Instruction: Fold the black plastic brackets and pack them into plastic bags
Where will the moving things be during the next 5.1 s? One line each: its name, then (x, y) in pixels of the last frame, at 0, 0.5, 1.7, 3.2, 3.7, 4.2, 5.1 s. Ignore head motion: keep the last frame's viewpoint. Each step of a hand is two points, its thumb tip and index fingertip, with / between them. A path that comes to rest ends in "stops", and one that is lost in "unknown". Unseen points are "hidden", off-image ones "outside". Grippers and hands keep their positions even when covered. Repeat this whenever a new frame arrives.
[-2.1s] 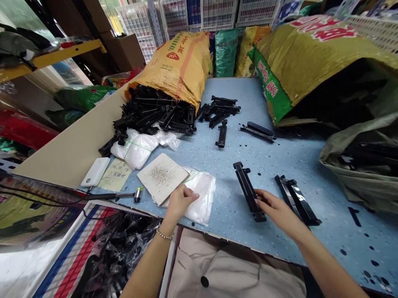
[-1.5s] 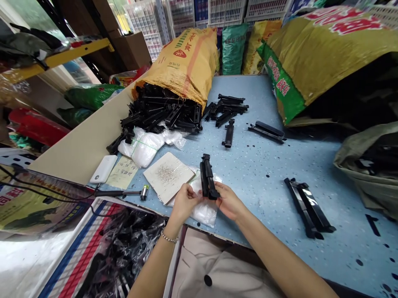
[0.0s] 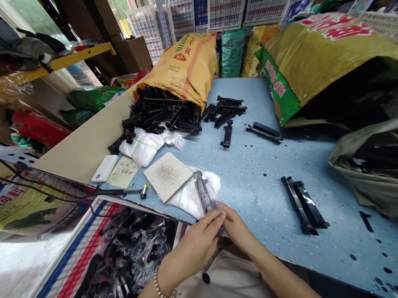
black plastic bracket: (304, 204) (302, 204) (206, 174) hidden hidden hidden hidden
black plastic bracket: (264, 132) (264, 132) (264, 132) (264, 132) (264, 127) (240, 178) (233, 187)
left hand: (215, 239)/(230, 215) (174, 234)/(180, 229) (200, 195)/(192, 190) unknown
right hand: (211, 215)/(209, 216) (307, 206)/(308, 199) (208, 180)/(203, 184) (234, 202)/(227, 199) (264, 133)/(267, 129) (255, 181)/(245, 189) (239, 166)/(236, 174)

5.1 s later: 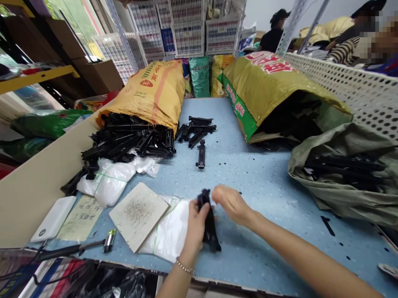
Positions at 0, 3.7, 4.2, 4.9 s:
black plastic bracket: (208, 220) (285, 265) stops
black plastic bracket: hidden (216, 233) (211, 236) (209, 241)
left hand: (212, 205)/(205, 201) (220, 230)/(217, 217) (215, 223)/(218, 222) (211, 225)/(220, 231)
right hand: (210, 196)/(210, 202) (226, 206)/(227, 216) (224, 280)/(227, 276) (224, 286)/(225, 274)

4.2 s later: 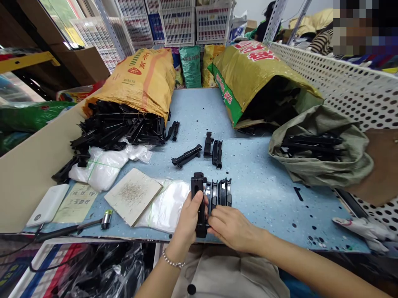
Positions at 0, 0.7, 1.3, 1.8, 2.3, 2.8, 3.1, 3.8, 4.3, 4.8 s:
black plastic bracket: (225, 195) (225, 195) (225, 195) (225, 195) (225, 195) (225, 195) (225, 195) (225, 195) (225, 195) (251, 195)
black plastic bracket: (208, 145) (208, 145) (208, 145) (208, 145) (208, 145) (208, 141) (208, 149) (200, 198) (195, 199) (201, 198)
black plastic bracket: (217, 153) (217, 153) (217, 148) (206, 189) (199, 194) (207, 205) (208, 208) (208, 208) (208, 208) (215, 196)
black plastic bracket: (199, 204) (197, 208) (212, 206) (221, 207) (221, 207) (221, 207) (221, 207) (221, 207) (221, 207) (227, 194)
black plastic bracket: (213, 195) (213, 195) (213, 195) (213, 195) (213, 195) (213, 195) (213, 195) (213, 195) (213, 195) (239, 194)
left hand: (202, 191)/(206, 193) (199, 193)/(207, 200) (206, 196)/(202, 184) (213, 184)/(211, 177) (202, 185)/(205, 186) (203, 198)/(200, 186) (200, 186)/(195, 176) (204, 194)/(193, 177) (197, 188)/(198, 184) (200, 189)/(200, 185)
right hand: (209, 234)/(213, 233) (209, 238)/(210, 231) (214, 153)/(222, 148) (223, 185)/(223, 191) (210, 224)/(212, 221) (204, 147)/(211, 144) (211, 158)/(211, 158) (207, 180)/(209, 194) (207, 220)/(210, 220) (244, 198)/(237, 179)

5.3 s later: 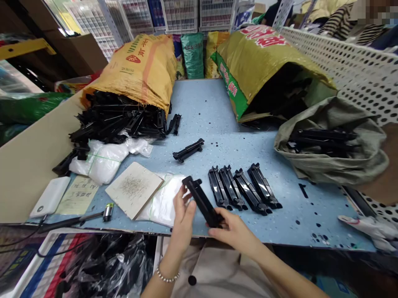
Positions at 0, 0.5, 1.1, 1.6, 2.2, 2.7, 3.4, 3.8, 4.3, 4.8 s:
black plastic bracket: (203, 202) (199, 195) (173, 181) (168, 209) (168, 205) hidden hidden hidden hidden hidden
black plastic bracket: (218, 187) (218, 187) (218, 187) (218, 187) (218, 187) (218, 190) (201, 185) (190, 186) (177, 180) (174, 184)
clear plastic bag: hidden (176, 201) (171, 208) (171, 200) (177, 204) hidden hidden hidden hidden hidden
clear plastic bag: hidden hidden hidden hidden hidden hidden (175, 202) (174, 203) (172, 211) (171, 211)
left hand: (192, 201)/(185, 190) (173, 201)/(168, 205) (164, 201)/(158, 203) (152, 205)/(159, 188) (179, 250)/(193, 219) unknown
right hand: (210, 234)/(207, 216) (207, 215)/(204, 208) (180, 191)/(179, 194) (191, 211)/(180, 229) (184, 224)/(186, 233) (213, 188)/(199, 186) (204, 192)/(199, 187) (193, 194)/(187, 190) (179, 190)/(176, 191) (174, 192)/(171, 195)

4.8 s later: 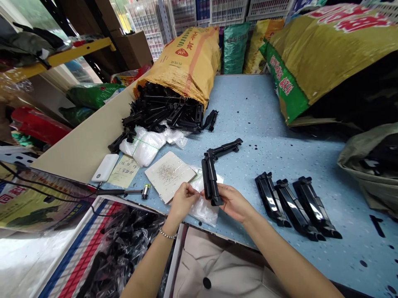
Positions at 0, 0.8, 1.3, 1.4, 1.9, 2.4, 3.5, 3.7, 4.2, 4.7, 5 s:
black plastic bracket: (211, 180) (203, 202) hidden hidden hidden hidden hidden hidden hidden hidden hidden
black plastic bracket: (272, 199) (272, 199) (274, 201) (272, 203) (250, 193) (221, 178) (211, 211) (213, 203) hidden hidden hidden
black plastic bracket: (298, 210) (298, 210) (298, 210) (298, 210) (298, 210) (298, 210) (298, 210) (298, 210) (298, 210) (262, 216) (266, 206)
left hand: (197, 195)/(192, 195) (214, 243)/(231, 220) (131, 235)/(136, 232) (151, 225)/(155, 223) (202, 195)/(200, 198) (203, 197)/(203, 198) (185, 195)/(194, 177) (200, 220)/(216, 197) unknown
right hand: (211, 188)/(207, 191) (211, 219)/(214, 224) (277, 189)/(256, 182) (272, 185)/(253, 183) (260, 194)/(254, 191) (225, 190)/(219, 192) (225, 221)/(216, 230) (219, 213)/(215, 216) (267, 208)/(253, 197) (272, 199)/(264, 200) (269, 205)/(260, 202)

